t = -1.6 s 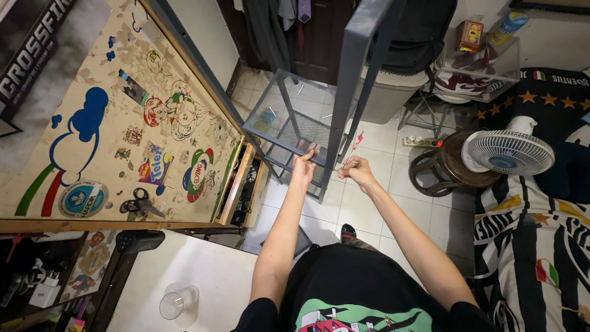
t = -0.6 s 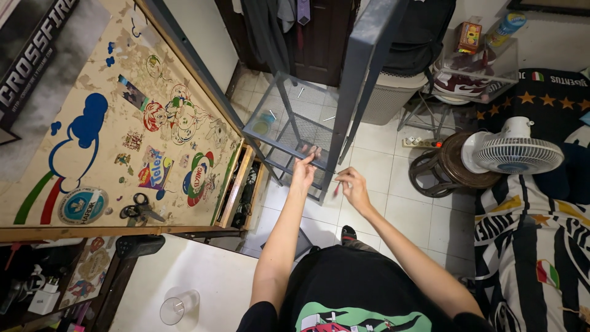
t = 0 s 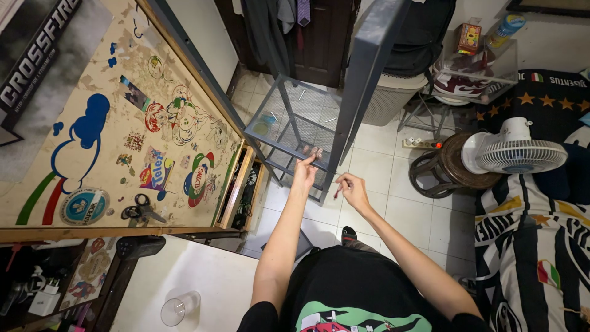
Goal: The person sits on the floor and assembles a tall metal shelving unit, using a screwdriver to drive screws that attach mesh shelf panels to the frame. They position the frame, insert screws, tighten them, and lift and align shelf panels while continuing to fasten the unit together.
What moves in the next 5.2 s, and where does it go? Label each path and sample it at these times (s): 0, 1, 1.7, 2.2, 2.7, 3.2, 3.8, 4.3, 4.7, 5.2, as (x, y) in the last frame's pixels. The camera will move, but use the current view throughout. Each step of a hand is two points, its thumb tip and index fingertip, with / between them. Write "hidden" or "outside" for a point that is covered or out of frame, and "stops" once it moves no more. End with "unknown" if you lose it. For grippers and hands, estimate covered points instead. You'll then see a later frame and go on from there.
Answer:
hex key with red tag: (338, 189) (348, 157) (342, 182) (353, 149) (328, 201) (341, 195) (358, 254) (361, 189) stops
right hand: (339, 177)/(334, 178) (340, 165)/(341, 166) (339, 180)/(334, 179) (343, 162)/(342, 161) (341, 182)/(333, 178) (347, 175)/(346, 168) (379, 252)/(375, 250) (370, 198)/(366, 199) (368, 193)/(364, 196) (369, 192)/(361, 195)

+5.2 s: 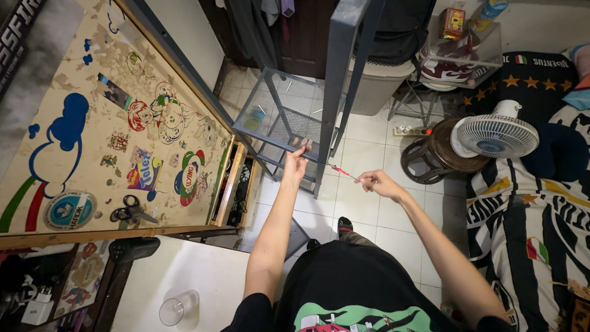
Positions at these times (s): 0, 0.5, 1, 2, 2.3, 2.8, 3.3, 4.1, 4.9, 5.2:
hex key with red tag: (351, 176) (350, 175) (351, 174) (350, 172) (350, 170) (350, 171) (349, 168) (350, 171) (360, 181) (364, 179)
right hand: (361, 181)/(354, 184) (354, 179)/(354, 180) (350, 177)/(349, 178) (344, 176)/(345, 173) (345, 172)/(353, 169) (348, 175)/(352, 175) (348, 171)/(352, 170) (329, 160)/(329, 169) stops

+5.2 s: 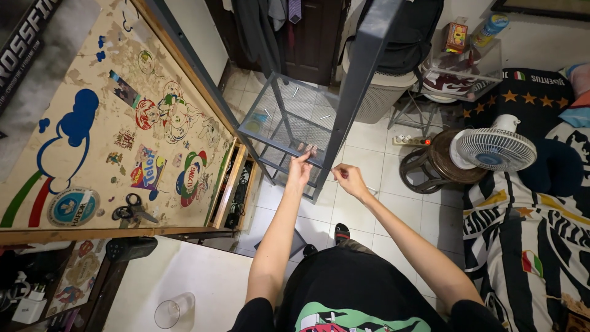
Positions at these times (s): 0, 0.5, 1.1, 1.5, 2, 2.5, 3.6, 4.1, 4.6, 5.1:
large grey mesh shelf panel: (290, 119) (290, 119) (280, 158) (272, 174) (268, 177) (271, 180) (274, 173) (280, 163) (282, 161) (287, 151)
hex key with red tag: (366, 186) (384, 199) (370, 200) (347, 194) (335, 184) (349, 183) (358, 184) stops
silver screw: (332, 170) (348, 178) (332, 184) (304, 179) (294, 164) (311, 155) (315, 166) (314, 170) (316, 169) (315, 173)
left hand: (310, 149)/(303, 138) (310, 149)/(303, 137) (294, 187)/(287, 175) (283, 207)/(277, 196) (278, 210)/(274, 200) (284, 211)/(279, 201) (285, 206)/(280, 195) (293, 192)/(286, 179) (295, 192)/(288, 181) (302, 175)/(296, 164)
right hand: (330, 166)/(330, 171) (350, 179)/(352, 178) (335, 185)/(335, 184) (308, 180)/(309, 179) (298, 164)/(299, 164) (314, 157)/(317, 158) (323, 175)/(321, 165) (318, 173)/(319, 167) (325, 176)/(322, 168) (321, 177)/(321, 172)

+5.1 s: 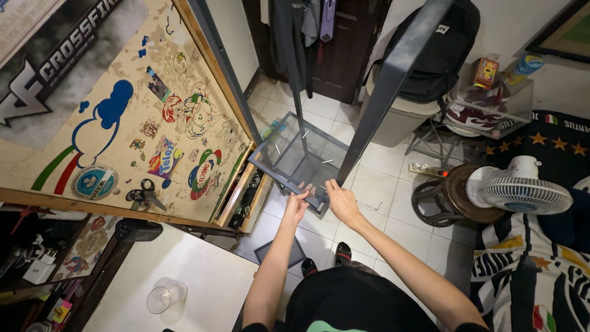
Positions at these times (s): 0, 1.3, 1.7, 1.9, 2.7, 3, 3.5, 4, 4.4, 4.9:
large grey mesh shelf panel: (299, 161) (305, 152) (307, 152) (304, 154) (307, 154) (307, 156) (309, 151) (312, 139) (303, 142) (303, 140)
hex key with red tag: (368, 206) (394, 220) (380, 197) (373, 186) (366, 193) (362, 193) (352, 178) (353, 171) (358, 198) (338, 228)
silver screw: (323, 187) (364, 194) (352, 167) (345, 166) (320, 162) (311, 162) (315, 156) (318, 145) (306, 150) (301, 148)
tall grey metal shelf frame: (365, 131) (365, 131) (365, 131) (354, 138) (360, 140) (361, 135) (366, 127) (359, 128) (357, 140) (357, 140)
left hand: (310, 187)/(305, 176) (319, 173)/(315, 163) (319, 174)/(314, 163) (317, 176)/(312, 165) (315, 181)/(311, 170) (313, 183)/(310, 174) (316, 178)/(312, 169) (315, 163)/(314, 157) (296, 168)/(296, 161) (286, 165)/(288, 158)
right hand: (328, 192)/(329, 187) (362, 191)/(363, 194) (352, 168)/(355, 170) (339, 160)/(339, 159) (347, 163)/(348, 160) (349, 166)/(349, 154) (345, 146)/(346, 146) (351, 145)/(356, 140) (353, 166)/(352, 168) (319, 199)/(318, 198)

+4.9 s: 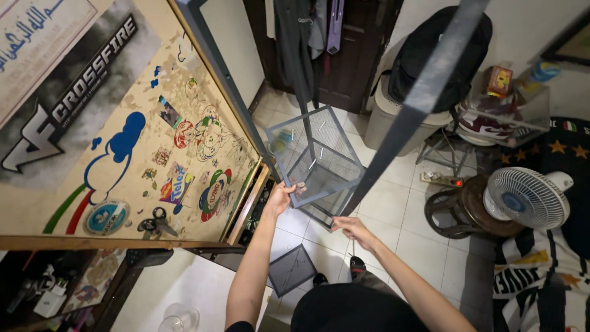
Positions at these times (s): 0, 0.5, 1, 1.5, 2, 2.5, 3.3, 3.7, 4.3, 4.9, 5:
large grey mesh shelf panel: (314, 156) (311, 159) (309, 163) (307, 174) (298, 208) (288, 226) (311, 269) (350, 299) (387, 302) (342, 277) (335, 276)
hex key with red tag: (353, 248) (314, 219) (305, 220) (296, 237) (366, 252) (358, 238) (383, 225) (395, 227) (414, 271) (376, 272) (369, 273)
silver screw: (312, 164) (305, 169) (302, 169) (297, 181) (289, 213) (281, 234) (312, 283) (346, 319) (370, 313) (327, 278) (321, 276)
left hand: (297, 182)/(299, 174) (286, 185)/(292, 173) (269, 177)/(279, 171) (290, 201)/(288, 189) (275, 233)/(276, 223) (273, 259)/(271, 247) (324, 313)/(312, 303) outside outside/(344, 323) (351, 318)/(341, 303) (352, 299)/(341, 293)
right hand: (333, 217)/(331, 216) (331, 184)/(324, 183) (321, 188)/(317, 182) (308, 202)/(302, 197) (343, 224)/(350, 222) (331, 217)/(332, 209) (352, 215)/(350, 213) (354, 229)/(349, 225) (381, 251)/(383, 257) (360, 247)/(361, 252) (353, 249)/(355, 253)

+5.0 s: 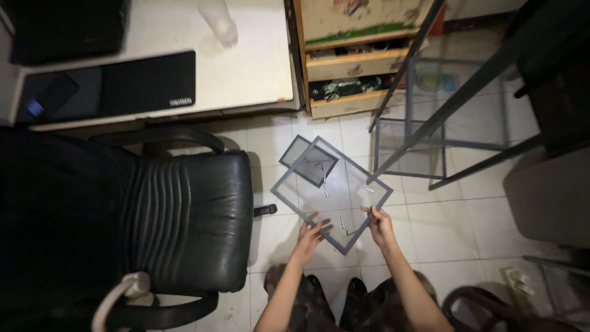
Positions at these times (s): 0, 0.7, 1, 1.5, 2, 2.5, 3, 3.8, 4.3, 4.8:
large grey mesh shelf panel: (332, 194) (331, 182) (332, 178) (339, 185) (341, 179) (341, 178) (340, 177) (336, 172) (335, 164) (335, 164)
small grey mesh shelf panel: (309, 161) (309, 161) (309, 161) (308, 160) (305, 160) (289, 174) (292, 172) stops
hex key with red tag: (357, 230) (357, 204) (354, 198) (358, 207) (358, 206) (346, 206) (342, 209) (356, 221) hidden hidden
silver screw: (324, 179) (326, 171) (327, 168) (334, 177) (337, 171) (337, 173) (336, 174) (331, 168) (330, 161) (330, 160)
left hand: (320, 220)/(318, 209) (326, 197)/(323, 187) (312, 185)/(320, 184) (317, 193)/(314, 182) (317, 192)/(313, 177) (288, 193)/(281, 188) (292, 191)/(283, 185) (301, 195)/(286, 186) stops
right hand: (373, 200)/(370, 206) (360, 178)/(359, 180) (360, 175)/(358, 179) (367, 185)/(363, 189) (369, 187)/(367, 189) (362, 188)/(356, 189) (357, 190)/(352, 191) (337, 200)/(342, 185) (339, 198)/(340, 179) (339, 199)/(339, 179)

